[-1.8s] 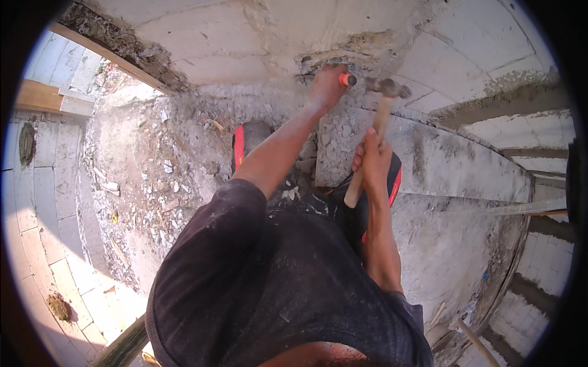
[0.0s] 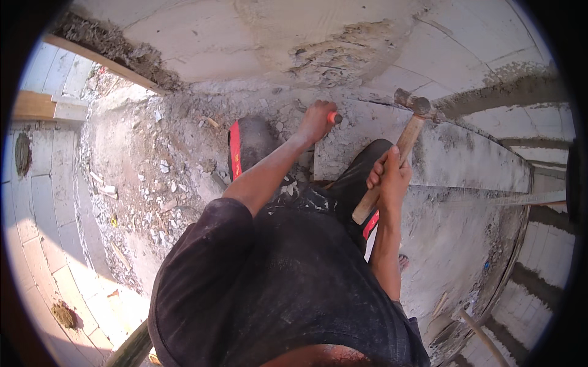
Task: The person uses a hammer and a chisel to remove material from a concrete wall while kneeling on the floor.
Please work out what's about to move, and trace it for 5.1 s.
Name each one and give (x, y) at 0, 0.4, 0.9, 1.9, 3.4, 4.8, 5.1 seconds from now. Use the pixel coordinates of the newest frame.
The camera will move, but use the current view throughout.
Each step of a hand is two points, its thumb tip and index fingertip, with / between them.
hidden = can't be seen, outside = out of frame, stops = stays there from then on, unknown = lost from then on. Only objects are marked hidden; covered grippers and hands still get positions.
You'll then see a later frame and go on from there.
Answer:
wooden-handled ball-peen hammer: (404, 145) (418, 153) (427, 160) (373, 131) (372, 129) (368, 125) (408, 158)
chisel with orange grip: (326, 117) (349, 95) (343, 97) (341, 81) (338, 84) (341, 79) (330, 128)
left hand: (333, 117)/(333, 110) (357, 101)/(360, 94) (356, 98)/(351, 94) (354, 78)/(348, 78) (349, 77)/(345, 76) (350, 79)/(348, 77) (336, 126)/(337, 122)
right hand: (395, 145)/(386, 160) (407, 157)/(394, 171) (404, 170)/(390, 175) (369, 143)/(367, 150) (374, 135)/(369, 149) (359, 132)/(359, 146) (394, 162)/(386, 177)

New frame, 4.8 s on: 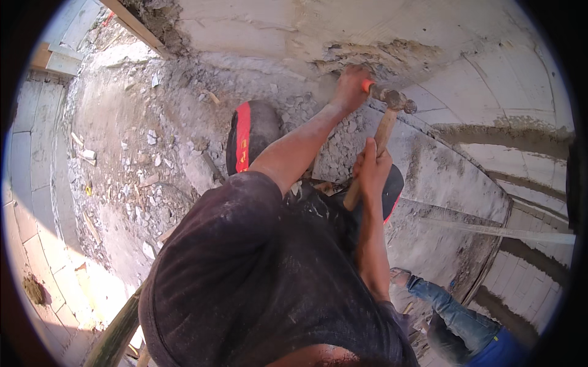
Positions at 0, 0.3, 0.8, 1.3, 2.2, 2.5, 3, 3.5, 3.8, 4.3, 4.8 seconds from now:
wooden-handled ball-peen hammer: (381, 138) (416, 179) (405, 181) (436, 198) (471, 233) (394, 151) (403, 149) (413, 156) (470, 217) (460, 219) (423, 170)
chisel with orange grip: (360, 84) (336, 130) (355, 95) (362, 90) (355, 69) (354, 70) (354, 69) (348, 73) (333, 98) (341, 84) (338, 77)
left hand: (369, 87)/(368, 85) (343, 129)/(344, 126) (361, 102)/(366, 97) (370, 94)/(373, 90) (366, 77)/(366, 71) (367, 75)/(365, 68) (366, 76)/(366, 70) (358, 78)/(356, 74) (340, 105)/(343, 99) (349, 88)/(353, 83) (347, 84)/(349, 78)
right hand: (371, 143)/(368, 156) (402, 180)/(391, 192) (393, 186)/(379, 201) (421, 202)/(402, 206) (458, 229)/(438, 206) (392, 153)/(372, 165) (397, 153)/(381, 163) (401, 161)/(386, 170) (461, 210)/(440, 191) (448, 223)/(429, 199) (403, 168)/(385, 173)

